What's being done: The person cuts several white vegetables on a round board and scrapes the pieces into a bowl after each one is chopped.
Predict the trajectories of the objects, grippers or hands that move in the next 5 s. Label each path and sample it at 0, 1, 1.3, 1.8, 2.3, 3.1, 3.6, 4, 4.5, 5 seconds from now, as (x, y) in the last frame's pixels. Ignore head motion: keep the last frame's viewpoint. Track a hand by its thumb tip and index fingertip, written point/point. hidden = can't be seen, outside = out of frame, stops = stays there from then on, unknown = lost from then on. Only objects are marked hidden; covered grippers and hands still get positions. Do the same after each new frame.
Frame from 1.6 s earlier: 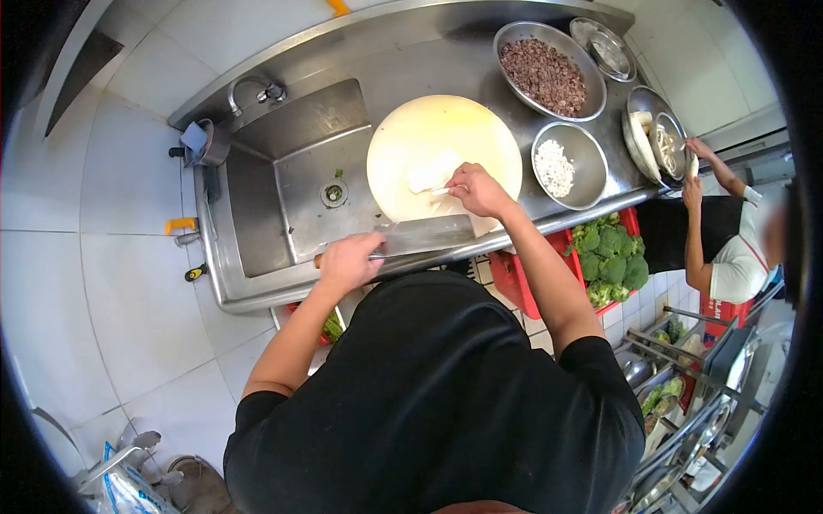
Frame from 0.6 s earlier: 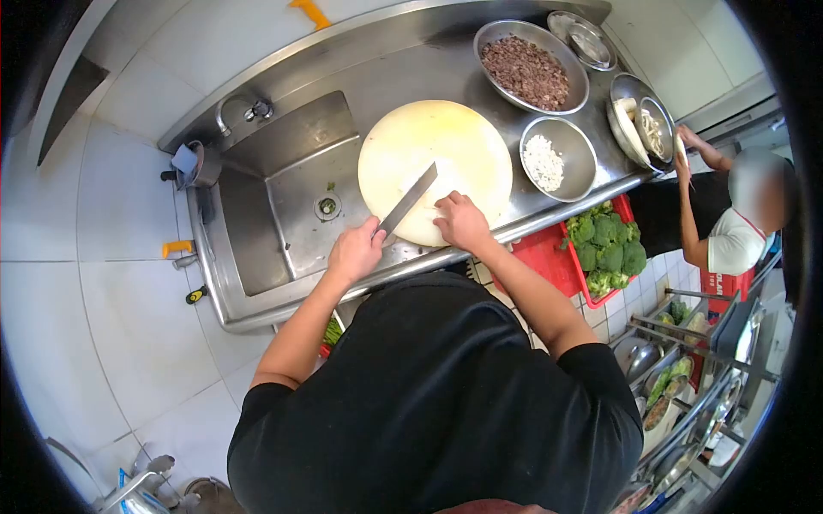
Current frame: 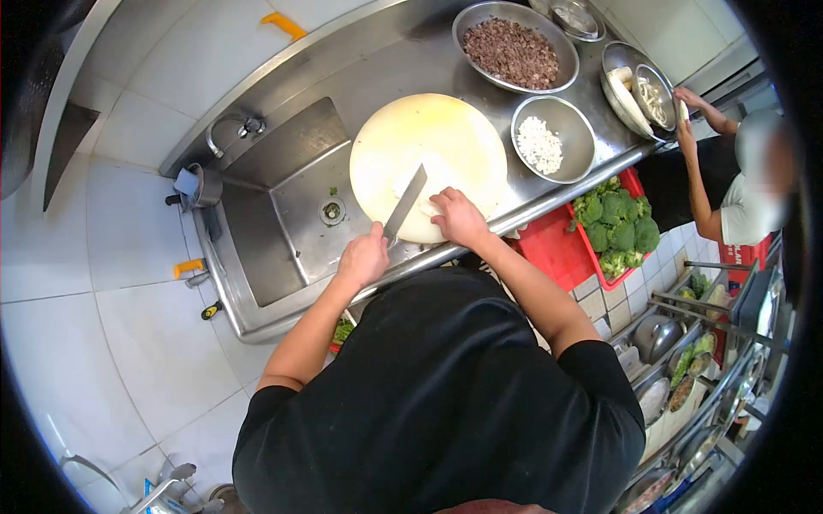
steel cleaver with wooden handle: (401, 207) (426, 216) (431, 216) (437, 222) (414, 206) (384, 235) (412, 229) (484, 171) (455, 187) (417, 191)
white vegetable strips: (428, 208) (436, 210) (441, 211) (447, 213) (435, 212) (418, 214) (425, 199) (512, 142) hidden hidden
left hand: (385, 240)/(378, 235) (411, 251)/(403, 245) (415, 254)/(408, 247) (420, 257)/(411, 252) (394, 240)/(386, 237) (371, 252)/(372, 258) (405, 249)/(406, 251) (477, 197)/(472, 202) (429, 222)/(438, 199) (404, 222)/(404, 205)
right hand: (435, 220)/(434, 200) (445, 218)/(440, 208) (450, 221)/(445, 212) (456, 221)/(453, 215) (462, 219)/(459, 208) (409, 217)/(432, 187) (414, 201)/(441, 177) (504, 134)/(524, 120) (675, 150)/(648, 165) unknown

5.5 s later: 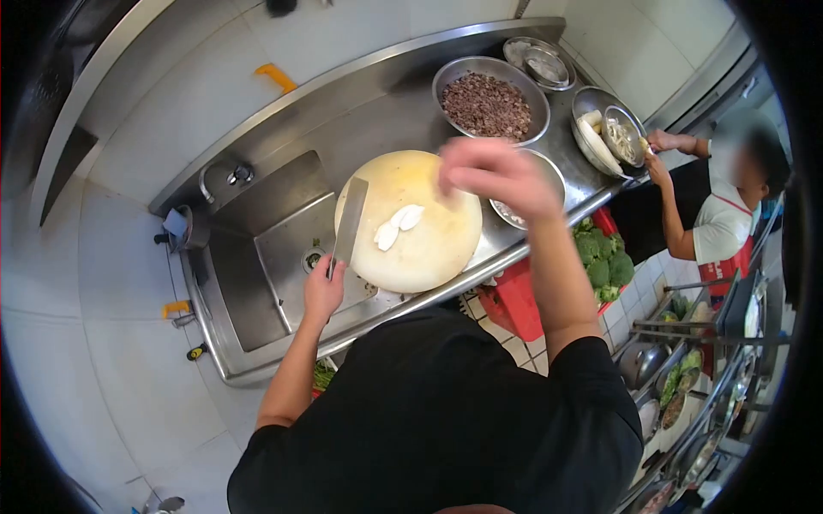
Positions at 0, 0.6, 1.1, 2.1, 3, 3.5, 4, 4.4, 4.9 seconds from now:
steel cleaver with wooden handle: (347, 230) (360, 255) (384, 275) (404, 272) (412, 271) (408, 259) (398, 286) (413, 297) (404, 281)
white vegetable slab: (408, 217) (415, 262) (411, 263) (417, 268) (423, 271) (420, 267) (406, 250) stops
white vegetable slab: (387, 235) (387, 235) (387, 235) (387, 235) (387, 235) (387, 235) (387, 235) (388, 230) (414, 230)
left hand: (342, 261)/(336, 254) (348, 283)/(347, 278) (364, 309)/(361, 304) (384, 300)/(378, 292) (391, 298)/(384, 294) (380, 294)/(387, 274) (374, 317)/(387, 293) (388, 320)/(395, 301) (389, 300)/(389, 298)
right hand: (458, 183)/(441, 187) (428, 264)/(417, 250) (418, 270)/(420, 260) (422, 267)/(423, 265) (433, 271)/(429, 267) (453, 256)/(454, 252) (415, 249)/(411, 242) (389, 235)/(387, 230) (420, 233)/(414, 223)

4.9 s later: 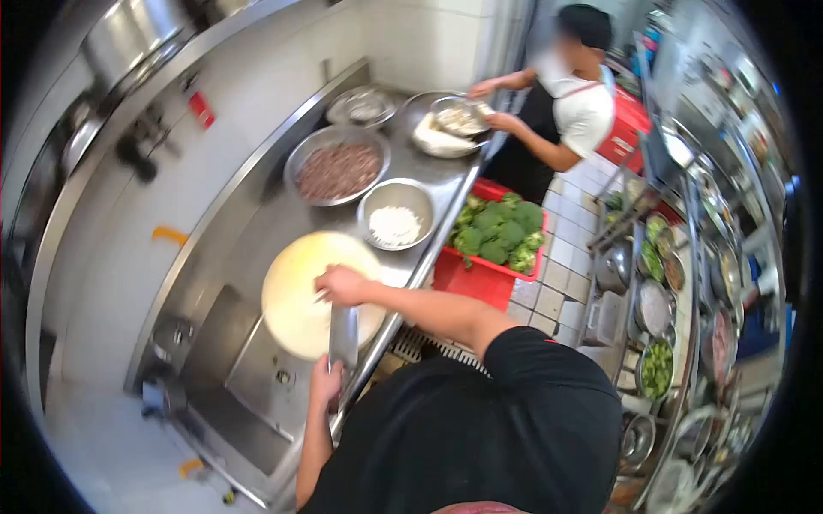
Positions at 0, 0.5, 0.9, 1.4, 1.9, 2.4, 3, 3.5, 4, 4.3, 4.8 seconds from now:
steel cleaver with wooden handle: (343, 342) (337, 328) (337, 330) (336, 341) (340, 330) (342, 330) (347, 330) (325, 310) (328, 343) (282, 359) (290, 350)
white vegetable slab: (324, 298) (357, 321) (356, 318) (349, 322) (351, 325) (353, 326) (357, 326) (346, 325) hidden hidden hidden
left hand: (340, 362)/(341, 362) (335, 353)/(329, 351) (335, 360)/(329, 357) (339, 372)/(330, 368) (342, 361)/(336, 360) (341, 360)/(334, 360) (348, 360)/(339, 359) (325, 340)/(319, 341) (327, 374)/(318, 357) (289, 394)/(282, 387) (293, 378)/(289, 373)
right hand: (329, 297)/(321, 292) (370, 326)/(353, 313) (367, 317)/(359, 305) (357, 319)/(349, 313) (357, 318)/(350, 317) (360, 316)/(353, 315) (364, 315)/(358, 314) (356, 312)/(354, 308) (332, 313)/(321, 305) (347, 328)/(315, 308) (320, 334)/(325, 306)

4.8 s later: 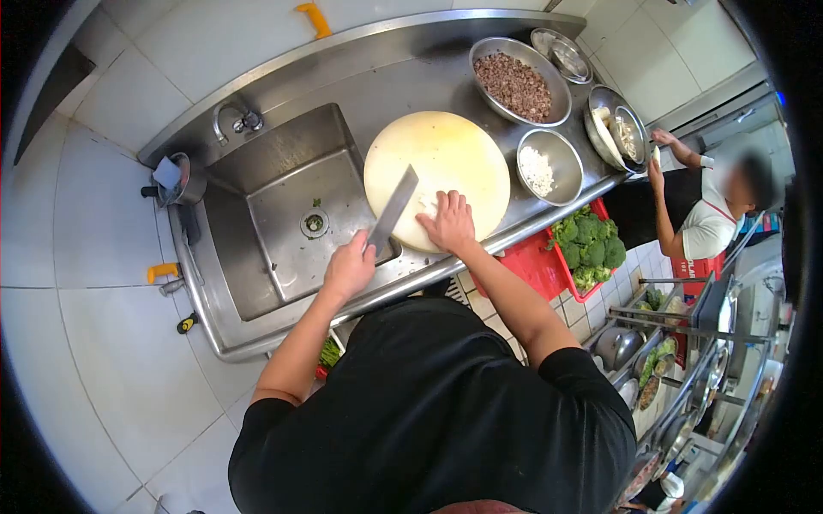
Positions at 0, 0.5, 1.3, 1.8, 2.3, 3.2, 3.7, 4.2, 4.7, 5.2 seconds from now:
steel cleaver with wooden handle: (388, 216) (419, 209) (418, 215) (419, 213) (424, 213) (422, 222) (426, 225) (434, 219) (441, 219) (446, 203)
bunch of white vegetable strips: (431, 213) (439, 211) (433, 215) (435, 214) (435, 216) (438, 222) (434, 227) (439, 226) stops
left hand: (373, 247)/(368, 239) (402, 242)/(397, 238) (406, 248)/(397, 239) (407, 247)/(398, 239) (412, 248)/(404, 244) (409, 256)/(400, 251) (414, 255)/(405, 252) (420, 251)/(412, 246) (424, 253)/(416, 247) (431, 233)/(423, 229)
right hand: (420, 218)/(442, 195) (433, 224)/(450, 196) (431, 228)/(446, 197) (436, 219)/(443, 198) (437, 223)/(448, 191) (447, 223)/(447, 213) (445, 224)/(443, 218) (448, 225)/(447, 217) (450, 222)/(451, 218) (455, 224)/(456, 217)

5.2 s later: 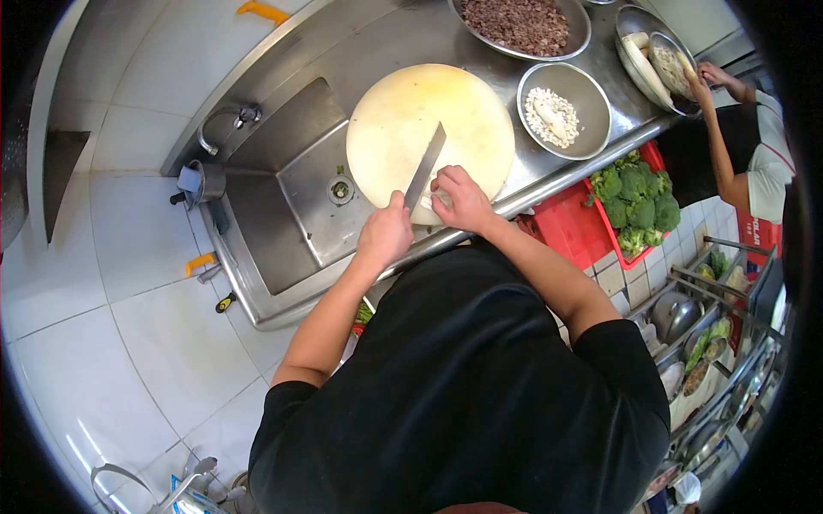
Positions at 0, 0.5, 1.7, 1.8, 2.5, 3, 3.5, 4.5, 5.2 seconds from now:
steel cleaver with wooden handle: (422, 175) (431, 177) (440, 189) (442, 198) (458, 171) (461, 150) (435, 143) (421, 192) (328, 152)
bunch of white vegetable strips: (433, 197) (439, 197) (446, 199) (448, 199) (445, 185) (453, 186) (453, 186) hidden (434, 177)
left hand: (406, 211)/(398, 206) (414, 212)/(406, 207) (426, 229)/(416, 223) (429, 236)/(419, 230) (446, 206)/(435, 201) (449, 176)/(441, 171) (419, 164)/(414, 143) (371, 214)/(399, 203) (313, 175)/(318, 179)
right hand: (436, 196)/(436, 189) (440, 196)/(439, 190) (456, 197)/(456, 192) (457, 197)/(458, 192) (466, 207)/(462, 201) (489, 200)/(492, 188) (470, 200)/(472, 197) (398, 165)/(439, 126) (421, 188)/(449, 162)

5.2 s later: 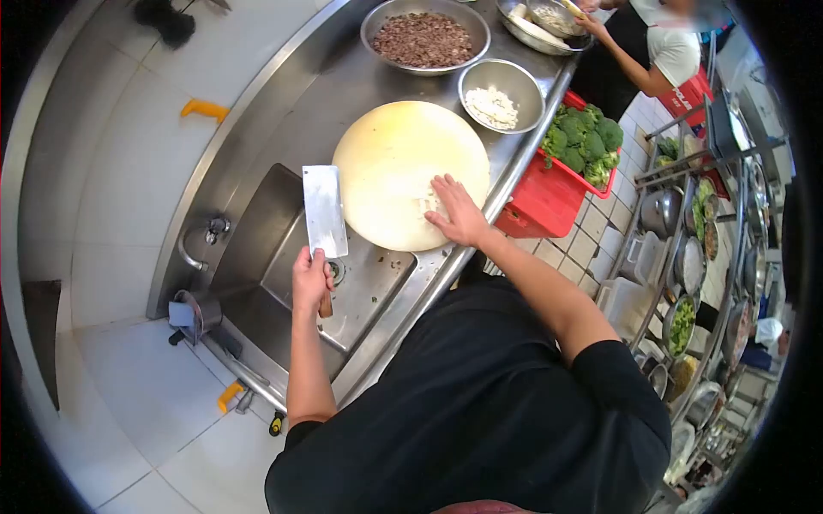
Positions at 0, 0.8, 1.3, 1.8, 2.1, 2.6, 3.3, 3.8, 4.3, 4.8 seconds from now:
steel cleaver with wooden handle: (325, 221) (425, 225) (462, 159) (502, 104) (424, 137) (393, 202) (416, 238) (410, 220) (395, 220) (355, 240)
bunch of white vegetable strips: (430, 202) (426, 199) (468, 130) (499, 109) hidden hidden hidden hidden hidden hidden
peeled white vegetable stalk: (486, 104) (486, 104) (486, 104) (492, 103) (496, 103) (489, 87) (433, 200) (434, 201) (439, 191) (442, 187)
left hand: (321, 248)/(326, 251) (430, 249)/(432, 252) (473, 192)/(469, 191) (502, 125)/(498, 126) (433, 168)/(430, 171) (410, 232)/(410, 233) (416, 269)/(410, 267) (411, 258)/(401, 254) (401, 253)/(391, 254) (371, 269)/(359, 269)
right hand: (428, 213)/(437, 181) (413, 212)/(431, 171) (459, 133)/(476, 109) (492, 72)/(501, 60) (494, 112)/(491, 100) (497, 98)/(491, 86) (436, 208)/(430, 192) (437, 210)/(428, 186) (445, 196)/(442, 184) (448, 190)/(450, 181)

